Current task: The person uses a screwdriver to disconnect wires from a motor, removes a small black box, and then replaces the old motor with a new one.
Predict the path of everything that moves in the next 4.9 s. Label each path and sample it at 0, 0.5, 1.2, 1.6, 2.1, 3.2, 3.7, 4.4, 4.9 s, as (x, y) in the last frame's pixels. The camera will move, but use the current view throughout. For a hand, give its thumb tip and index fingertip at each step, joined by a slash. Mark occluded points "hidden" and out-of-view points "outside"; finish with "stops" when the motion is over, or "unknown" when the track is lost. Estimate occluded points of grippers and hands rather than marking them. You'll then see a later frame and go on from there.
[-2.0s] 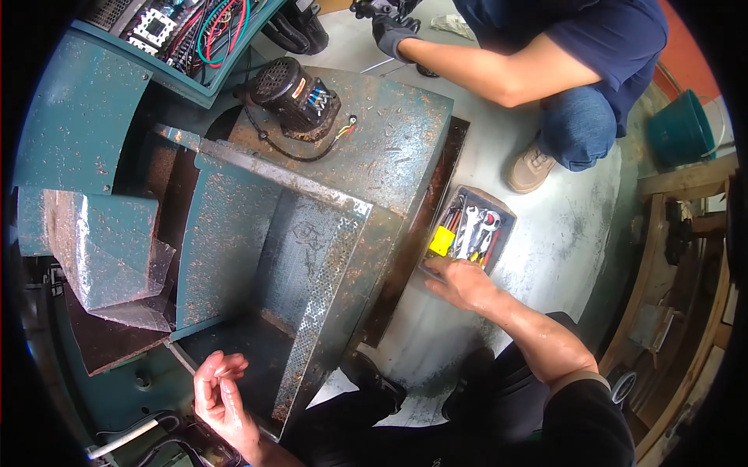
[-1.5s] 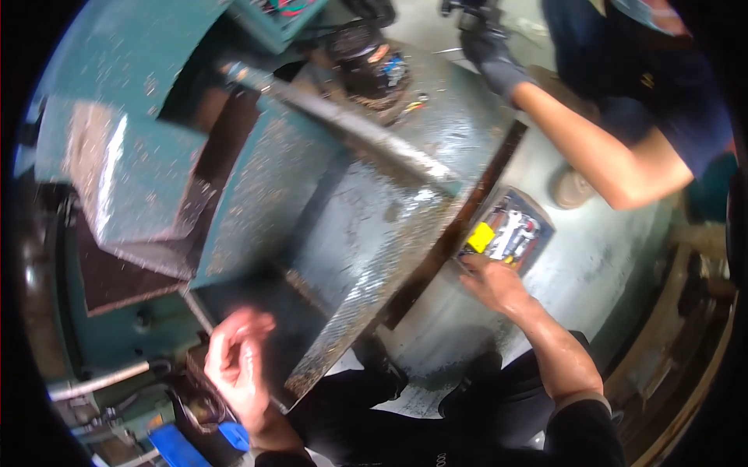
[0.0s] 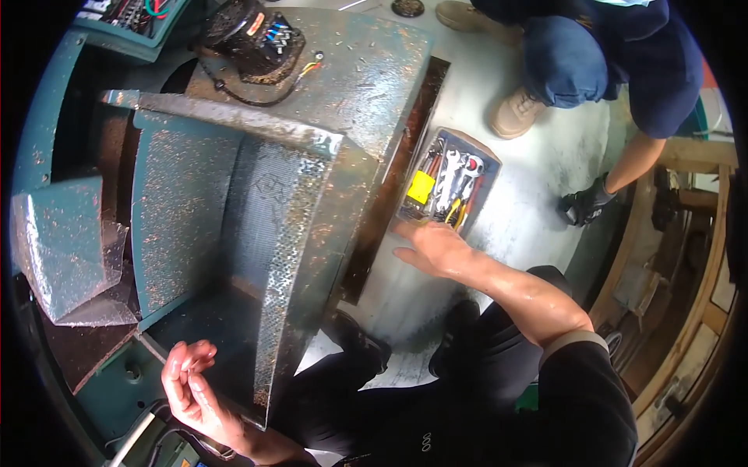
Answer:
small black box: (569, 210) (534, 212) (562, 218) stops

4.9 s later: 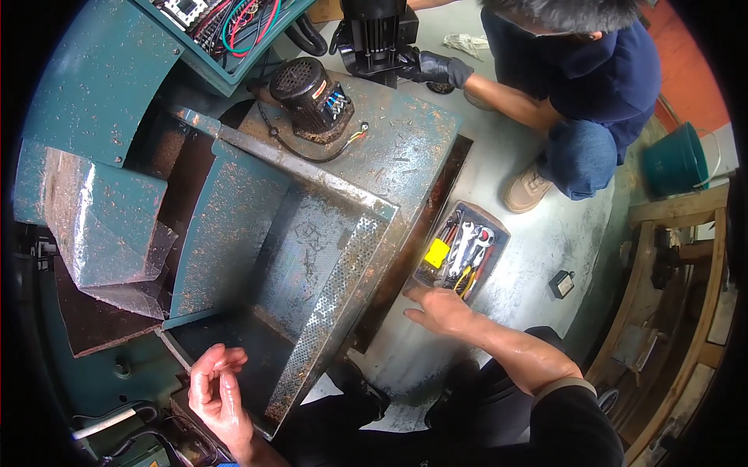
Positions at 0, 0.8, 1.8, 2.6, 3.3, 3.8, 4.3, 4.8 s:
new black pump motor: (374, 35) (369, 33) (362, 29) (361, 31) stops

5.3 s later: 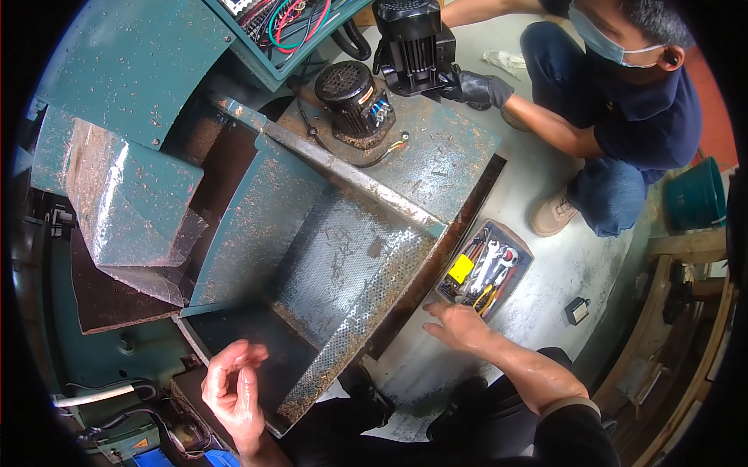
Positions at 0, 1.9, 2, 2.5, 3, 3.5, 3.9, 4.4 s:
new black pump motor: (413, 43) (421, 54) (421, 55) (419, 57) (420, 58) (419, 56) (414, 52) (417, 75)
right hand: (428, 326)/(430, 307) (426, 329)/(427, 310) (426, 329)/(428, 310) (428, 331)/(429, 311) (429, 331)/(430, 312) (430, 330)/(430, 312) (432, 325)/(433, 308) (438, 306)/(437, 279)

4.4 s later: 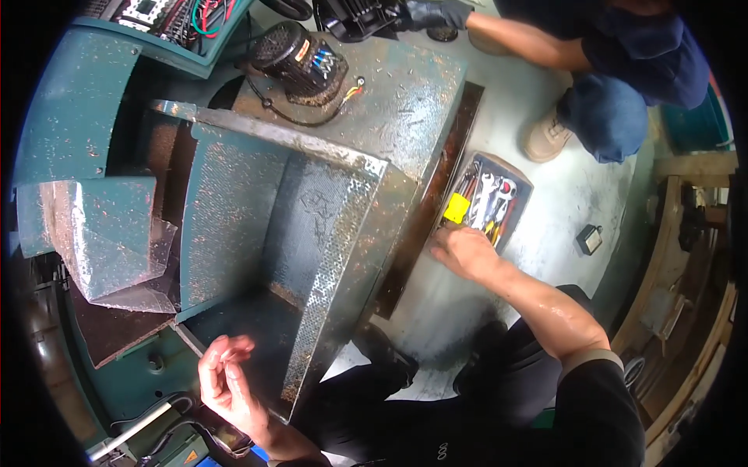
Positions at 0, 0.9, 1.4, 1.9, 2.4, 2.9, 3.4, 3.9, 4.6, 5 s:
new black pump motor: (356, 14) (362, 12) outside outside outside outside outside outside outside outside
left hand: (227, 363)/(220, 338) (234, 360)/(223, 336) (235, 359)/(226, 336) (237, 357)/(227, 337) (238, 357)/(228, 336) (236, 357)/(229, 336) (240, 356)/(231, 336) (241, 350)/(233, 330) (250, 350)/(240, 331) (248, 354)/(238, 334)
right hand: (439, 254)/(434, 225) (442, 239)/(441, 203) (427, 270)/(425, 245) (427, 266)/(428, 247) (427, 262)/(427, 238) (427, 266)/(427, 245) (435, 248)/(435, 227) (375, 105)/(360, 77) (415, 115)/(406, 88) (450, 197)/(449, 176)

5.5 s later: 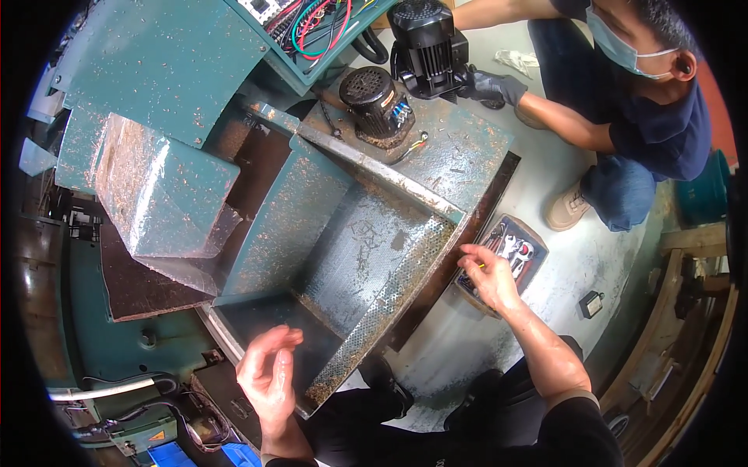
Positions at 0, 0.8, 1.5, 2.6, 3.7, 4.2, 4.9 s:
new black pump motor: (428, 47) (435, 49) (442, 49) (474, 103) (404, 32) stops
left hand: (290, 349)/(282, 329) (286, 346)/(280, 328) (282, 345)/(278, 326) (269, 344)/(270, 324) (283, 347)/(278, 329) stops
right hand: (469, 263)/(467, 247) (459, 282)/(460, 268) (465, 275)/(464, 260) (462, 276)/(464, 262) (470, 260)/(469, 246) (386, 146)/(357, 123) (494, 242)/(496, 226)

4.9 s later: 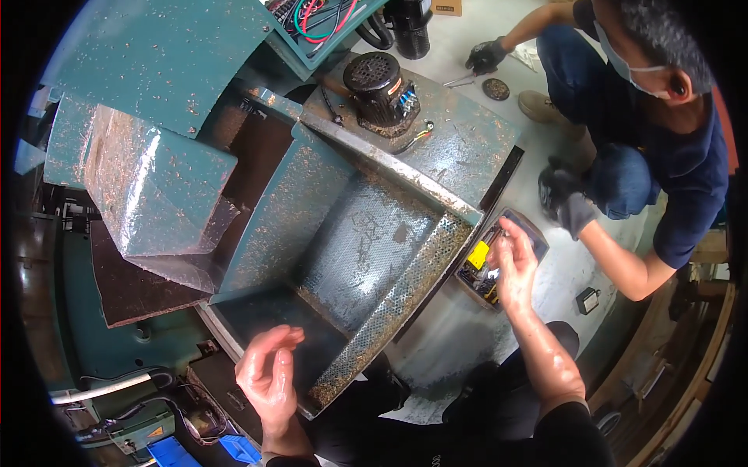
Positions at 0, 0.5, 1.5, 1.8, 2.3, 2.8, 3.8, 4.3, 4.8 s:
screwdriver with black and orange handle: (469, 75) hidden hidden hidden hidden hidden hidden hidden (423, 37)
right hand: (500, 238)/(501, 221) (470, 260)/(469, 248) (472, 265)/(469, 254) stops

